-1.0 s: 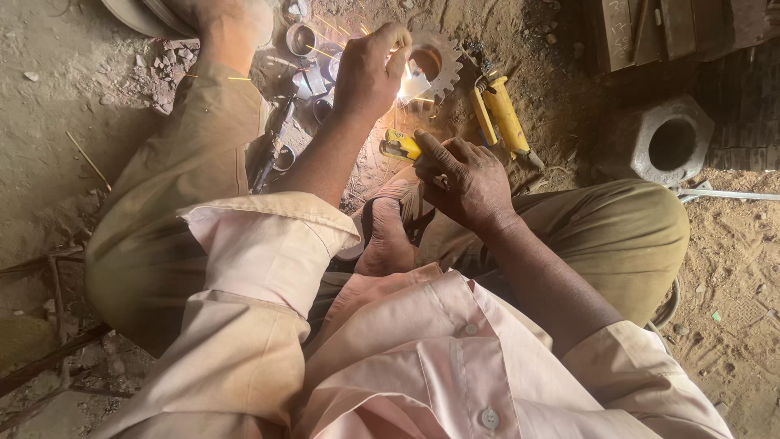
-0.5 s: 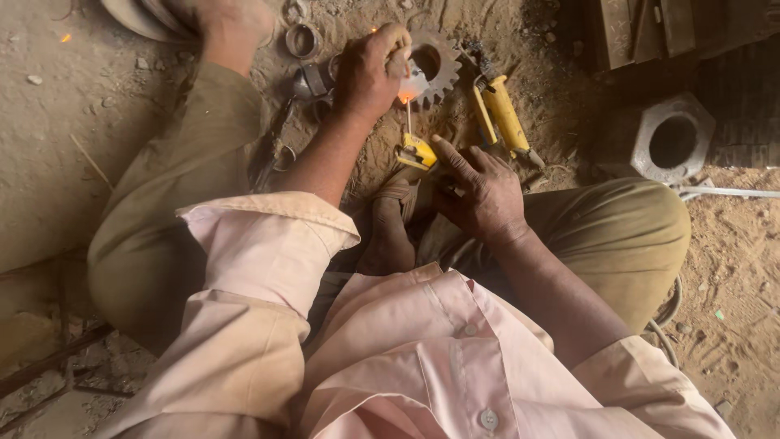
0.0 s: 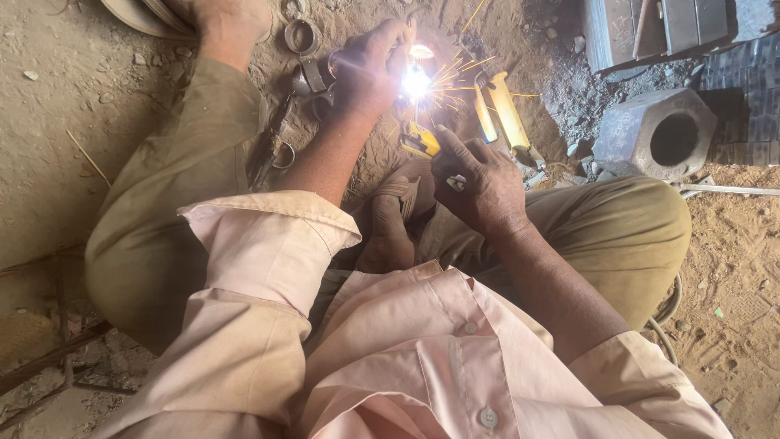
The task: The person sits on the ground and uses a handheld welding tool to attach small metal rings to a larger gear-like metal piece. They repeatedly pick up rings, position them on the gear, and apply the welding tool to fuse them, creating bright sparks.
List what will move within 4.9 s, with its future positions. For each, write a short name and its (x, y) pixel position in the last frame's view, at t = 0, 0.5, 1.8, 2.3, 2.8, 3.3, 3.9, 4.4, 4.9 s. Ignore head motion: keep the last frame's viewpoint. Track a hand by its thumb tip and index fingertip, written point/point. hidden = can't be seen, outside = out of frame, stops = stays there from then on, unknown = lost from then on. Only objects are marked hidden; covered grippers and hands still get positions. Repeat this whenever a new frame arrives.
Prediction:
yellow welding electrode holder: (423, 143) (424, 140) hidden (509, 60) (563, 90) (563, 95) (568, 85) (580, 89) (597, 80)
metal ring with flat plate: (414, 82) hidden hidden (411, 87) outside outside outside outside hidden
small metal ring: (300, 35) (300, 35) (300, 35) (300, 35) (300, 35) (300, 35) (322, 30) (413, 92) (421, 92)
left hand: (408, 40)/(405, 41) (409, 41)/(406, 38) (388, 86)/(388, 78) (386, 76)/(389, 71) (364, 38)/(367, 26) (311, 76)/(304, 72) (334, 47)/(306, 25) (422, 116)/(407, 60) (330, 156)/(327, 149)
right hand: (441, 180)/(437, 126) (445, 172)/(440, 132) (436, 120)/(468, 53) (473, 127)/(521, 56) (516, 146)/(562, 91) (522, 148)/(555, 102) (526, 134)/(557, 95) (537, 140)/(572, 98) (547, 127)/(580, 91)

